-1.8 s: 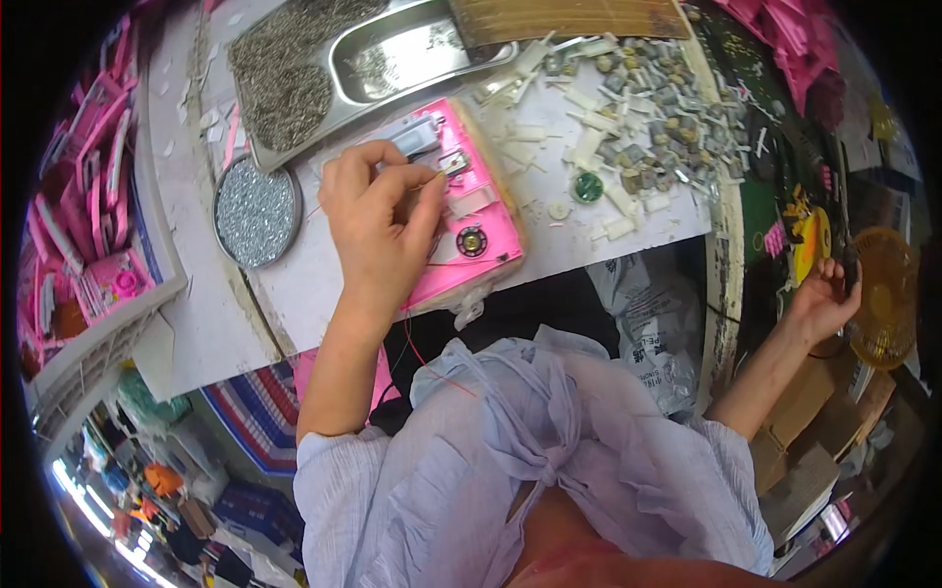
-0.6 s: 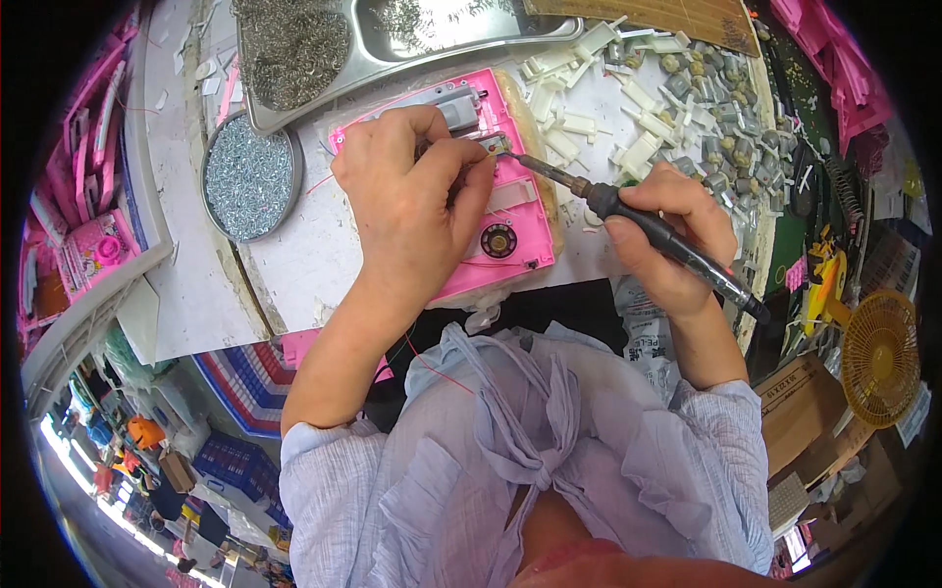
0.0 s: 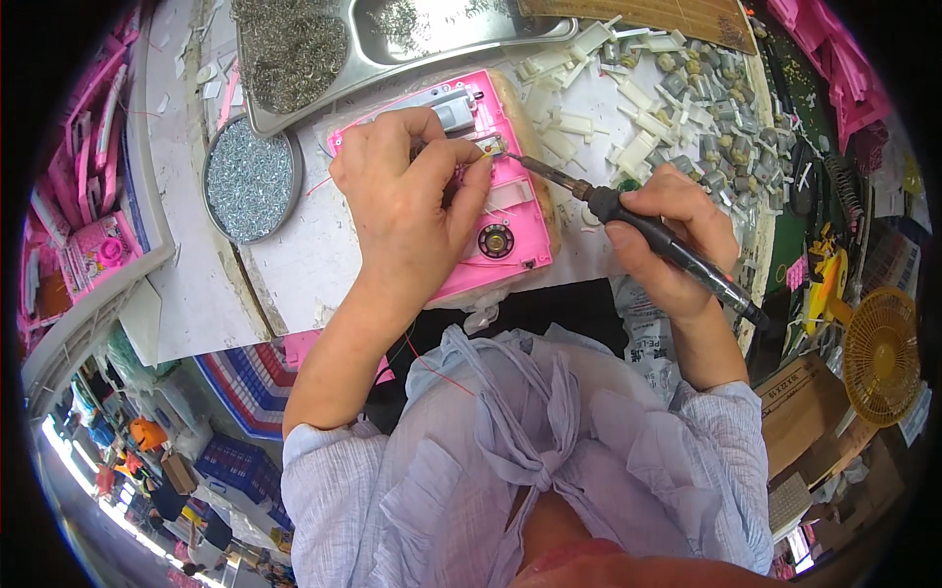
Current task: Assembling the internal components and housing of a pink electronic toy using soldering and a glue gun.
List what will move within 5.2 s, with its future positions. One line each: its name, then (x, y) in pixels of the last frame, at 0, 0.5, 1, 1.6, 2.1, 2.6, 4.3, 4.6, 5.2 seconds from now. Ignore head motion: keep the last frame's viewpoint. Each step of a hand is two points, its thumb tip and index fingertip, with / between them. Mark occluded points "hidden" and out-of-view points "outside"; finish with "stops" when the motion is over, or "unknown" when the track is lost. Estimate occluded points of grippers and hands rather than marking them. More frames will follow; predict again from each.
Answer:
black soldering iron: (645, 229) (642, 229) (636, 234) (655, 229) (653, 225) (640, 215) (648, 228) (653, 229) (659, 214)
left hand: (482, 165)/(469, 159) (478, 167)/(470, 159) (478, 167)/(470, 159) (482, 162)/(470, 159) (480, 162)/(470, 154) (478, 160)/(472, 150) (480, 156)/(472, 153) (482, 166)/(466, 134) (361, 173)/(330, 132)
right hand: (600, 224)/(626, 196) (597, 227)/(626, 197) (589, 229)/(618, 200) (607, 228)/(638, 197) (605, 221)/(638, 193) (594, 212)/(623, 181) (604, 220)/(639, 196) (609, 218)/(644, 195) (620, 210)/(661, 184)

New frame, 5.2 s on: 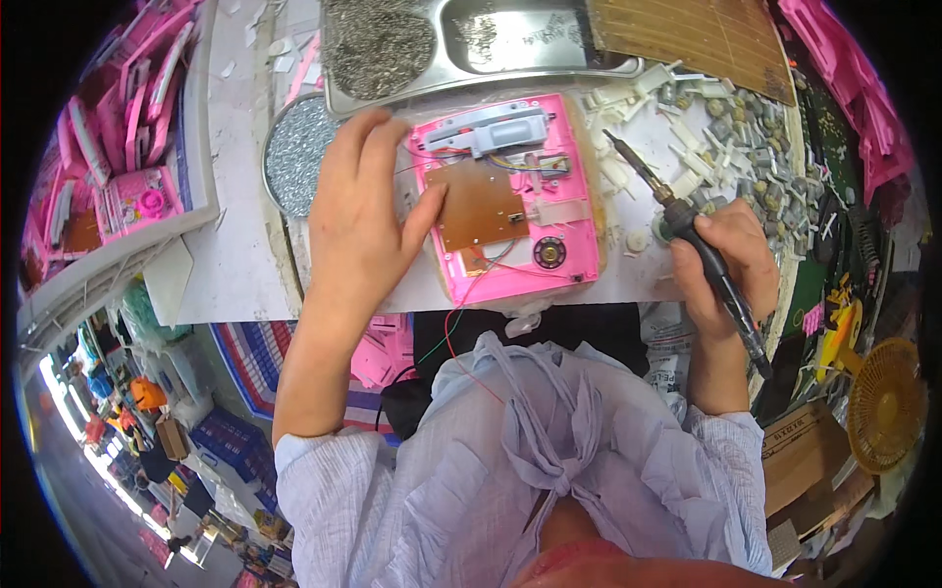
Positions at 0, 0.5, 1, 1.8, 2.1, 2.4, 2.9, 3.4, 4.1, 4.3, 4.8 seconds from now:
black soldering iron: (698, 245) (681, 217) (545, 116) (640, 187) (633, 234) (612, 240) (613, 244) (621, 238) (618, 225) (616, 223) (645, 233)
left hand: (430, 171)/(409, 126) (464, 166)/(454, 157) (486, 158)/(486, 148) (491, 173)/(478, 169) (479, 162)/(471, 165) (481, 162)/(470, 165) (487, 170)/(474, 169) (477, 161)/(470, 164) (490, 168)/(478, 166) stops
right hand: (663, 239)/(703, 219) (641, 228)/(678, 186) (496, 149)/(505, 57) (586, 191)/(617, 148) (600, 229)/(624, 202) (582, 235)/(594, 210) (583, 231)/(584, 221) (595, 233)/(603, 210) (589, 219)/(587, 194) (586, 217)/(590, 190) (616, 235)/(639, 207)

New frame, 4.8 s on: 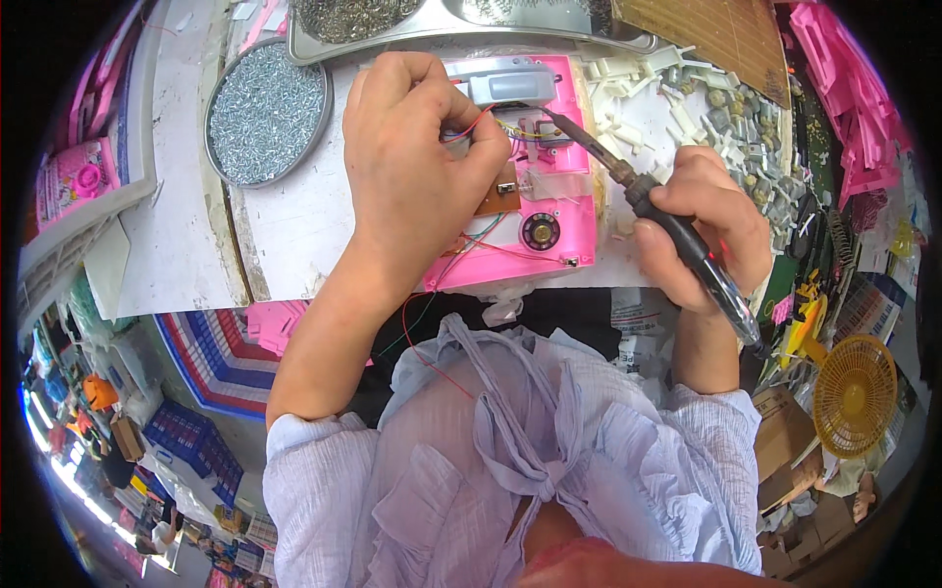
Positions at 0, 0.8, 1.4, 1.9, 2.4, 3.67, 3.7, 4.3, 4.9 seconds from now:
black soldering iron: (664, 218) (741, 198) (734, 288) (712, 275) (714, 270) (723, 282) (724, 282) (730, 285) (774, 313)
left hand: (480, 126)/(464, 126) (527, 178)/(542, 162) (509, 218)/(519, 202) (506, 219)/(525, 202) (508, 217)/(528, 200) (518, 213)/(528, 201) (517, 212)/(529, 200) (513, 212)/(528, 200) (509, 211)/(520, 198)
right hand: (626, 217)/(664, 189) (662, 206)/(703, 155) (667, 282)/(675, 253) (642, 266)/(645, 246) (642, 263)/(642, 238) (642, 272)/(648, 250) (641, 272)/(648, 250) (662, 271)/(669, 245) (716, 290)/(723, 258)

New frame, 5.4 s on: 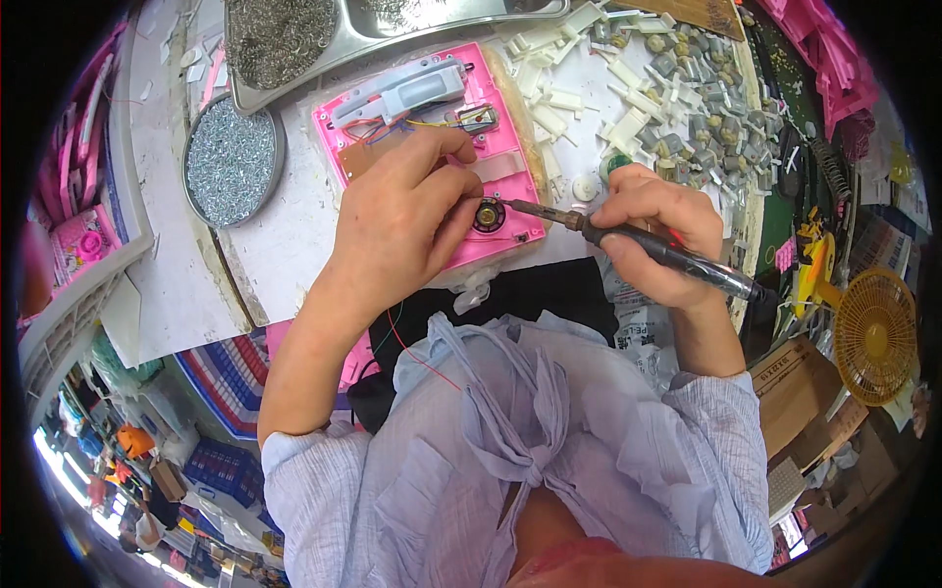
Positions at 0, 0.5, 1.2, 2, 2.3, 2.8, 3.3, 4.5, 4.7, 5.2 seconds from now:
black soldering iron: (642, 243) (630, 236) (864, 280) (840, 197) stops
left hand: (463, 200)/(468, 186) (466, 200)/(468, 187) (454, 197)/(457, 186) (391, 183)/(407, 167) (433, 203)/(446, 184) (443, 208)/(454, 178) (445, 161)/(458, 125) (430, 158)/(463, 115) (415, 124)/(443, 111) (425, 92)/(441, 80)
right hand: (599, 239)/(601, 219) (590, 233)/(589, 214) (875, 279)/(873, 280) (500, 232)/(515, 213) (498, 226)/(508, 215) (511, 129)/(525, 117) (487, 115)/(516, 99) unknown

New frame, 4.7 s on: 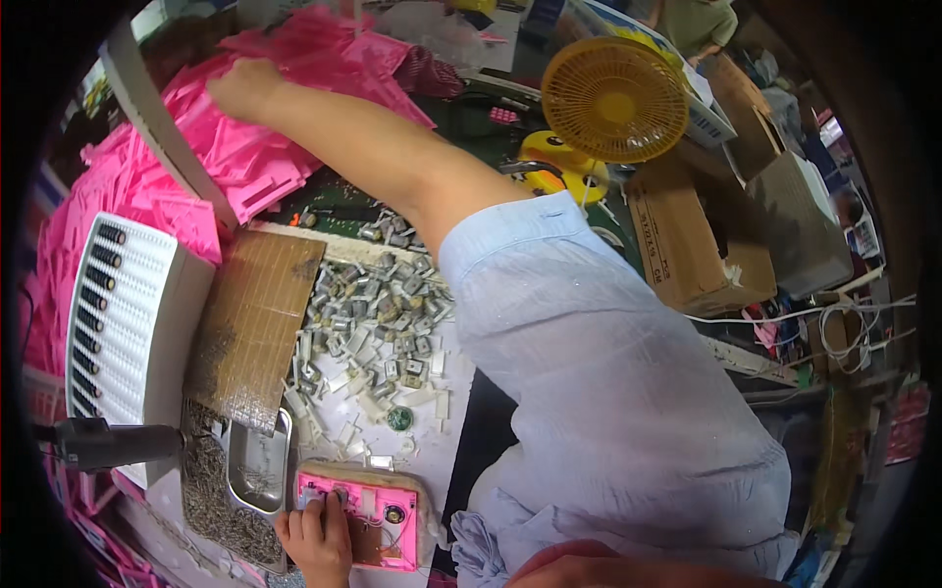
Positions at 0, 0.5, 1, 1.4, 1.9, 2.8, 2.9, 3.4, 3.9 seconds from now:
pink plastic back cover: hidden (228, 103) (278, 337) (233, 561) outside outside outside outside outside
left hand: (332, 510)/(330, 497) (317, 497)/(313, 488) (316, 504)/(291, 490) (271, 563)/(243, 571) outside outside outside outside outside
right hand: (222, 98)/(219, 92) (300, 107)/(290, 100) (336, 333)/(303, 309) (311, 572)/(266, 555) (350, 474)/(339, 459) (333, 468)/(339, 461) (334, 466)/(341, 459) (333, 466)/(332, 460) (326, 469)/(327, 460)

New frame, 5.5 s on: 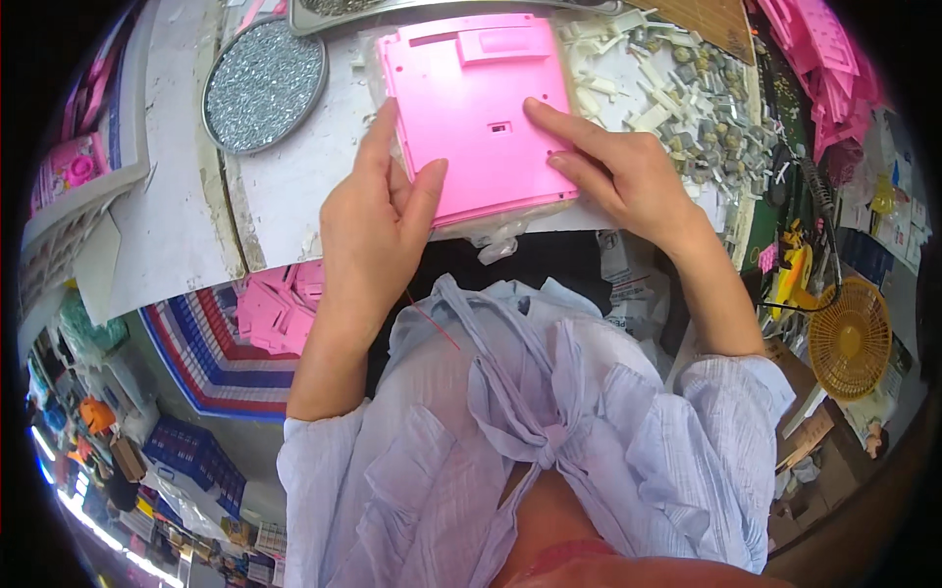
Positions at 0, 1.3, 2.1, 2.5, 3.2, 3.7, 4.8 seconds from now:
pink plastic back cover: (478, 118) (487, 101) (486, 117) (486, 117) (486, 117) (486, 117) (487, 107)
left hand: (436, 172)/(389, 107) (466, 253)/(445, 256) (265, 89)/(259, 89) (247, 81)/(238, 89) (403, 78)/(402, 69) (270, 98)/(265, 100) (489, 152)/(494, 141)
right hand: (554, 159)/(529, 106) (453, 203)/(419, 178) (262, 42)/(268, 32) outside outside (265, 45)/(266, 40) (550, 108)/(545, 86)

